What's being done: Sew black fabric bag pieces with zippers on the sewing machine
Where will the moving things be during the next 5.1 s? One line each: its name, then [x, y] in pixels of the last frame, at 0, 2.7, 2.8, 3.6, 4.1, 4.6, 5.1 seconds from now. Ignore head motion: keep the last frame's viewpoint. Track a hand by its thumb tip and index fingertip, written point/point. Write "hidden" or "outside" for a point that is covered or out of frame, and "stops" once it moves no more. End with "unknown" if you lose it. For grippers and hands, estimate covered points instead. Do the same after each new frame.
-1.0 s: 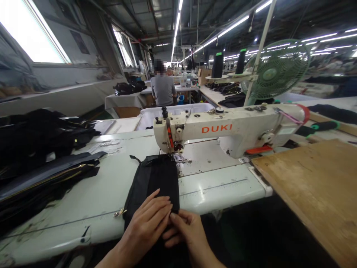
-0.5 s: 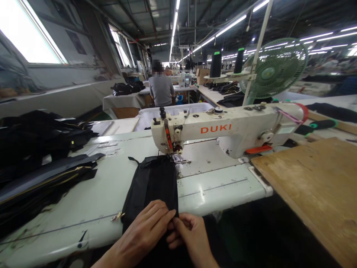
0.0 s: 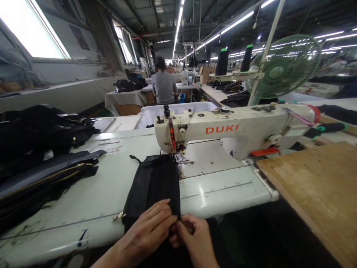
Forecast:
black fabric bag piece with gold zipper: [154, 192] [151, 160] [151, 161] [152, 150] [143, 175] [142, 183] [139, 178]
left hand: [170, 222]/[180, 220] [166, 177]/[174, 169] [167, 175]/[172, 179] [166, 162]/[173, 163] [162, 178]/[158, 166] [169, 187]/[173, 175] [163, 172]/[167, 164]

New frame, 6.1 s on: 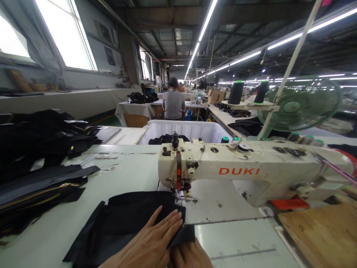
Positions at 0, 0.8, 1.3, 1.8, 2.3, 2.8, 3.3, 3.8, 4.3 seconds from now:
black fabric bag piece with gold zipper: [131, 223] [129, 212] [130, 216] [128, 221] [127, 219] [131, 217] [130, 218] [132, 221] [133, 221]
left hand: [159, 248]/[188, 228] [151, 231]/[173, 208] [156, 234]/[176, 205] [165, 232]/[166, 214] [164, 237]/[166, 229] [157, 244]/[168, 232] [156, 238]/[168, 229] [160, 247]/[170, 230] [159, 253]/[167, 243]
right hand: [170, 250]/[167, 247] [183, 210]/[169, 199] [187, 211]/[174, 198] [194, 231]/[180, 222] [178, 234]/[168, 226] [175, 233]/[173, 235] [167, 228]/[170, 235] [179, 249]/[170, 241] [183, 252]/[170, 242]

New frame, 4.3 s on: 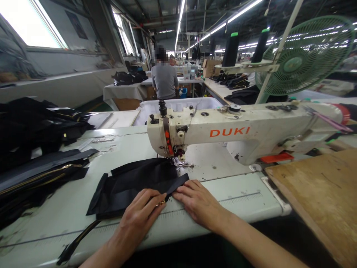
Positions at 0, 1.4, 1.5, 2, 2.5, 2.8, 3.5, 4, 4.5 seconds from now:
left hand: [162, 204]/[168, 197] [163, 206]/[168, 198] [163, 204]/[165, 200] [168, 206]/[170, 202] [171, 205]/[172, 197] [170, 207]/[172, 196] [172, 199]/[173, 191] [176, 193]/[174, 193] [171, 187]/[171, 177]
right hand: [183, 202]/[171, 196] [183, 201]/[174, 198] [183, 201]/[173, 197] [182, 193]/[176, 195] [174, 182]/[181, 184] [178, 182]/[179, 182] stops

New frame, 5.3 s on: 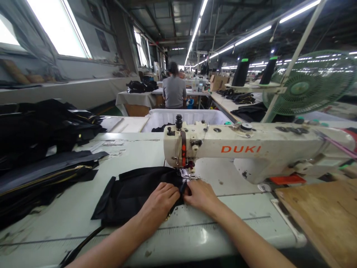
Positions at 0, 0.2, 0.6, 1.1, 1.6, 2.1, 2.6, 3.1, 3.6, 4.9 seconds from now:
black fabric bag piece with gold zipper: [139, 194] [137, 192] [137, 197] [135, 197] [136, 197] [136, 196] [137, 195] [137, 190] [136, 187] [139, 182]
left hand: [178, 199]/[183, 201] [178, 201]/[183, 199] [173, 204]/[182, 200] [176, 203]/[182, 200] [174, 204]/[182, 200] [174, 203]/[182, 192] [167, 205]/[180, 197] [170, 196]/[179, 193] [171, 191]/[181, 185] [176, 186]/[182, 182]
right hand: [187, 195]/[187, 194] [187, 195]/[188, 195] [193, 192]/[188, 191] [187, 193]/[182, 194] [187, 192]/[184, 193] [185, 203]/[178, 200] [183, 196]/[177, 191] [182, 188]/[177, 184] [188, 187]/[179, 180] [193, 188]/[179, 178]

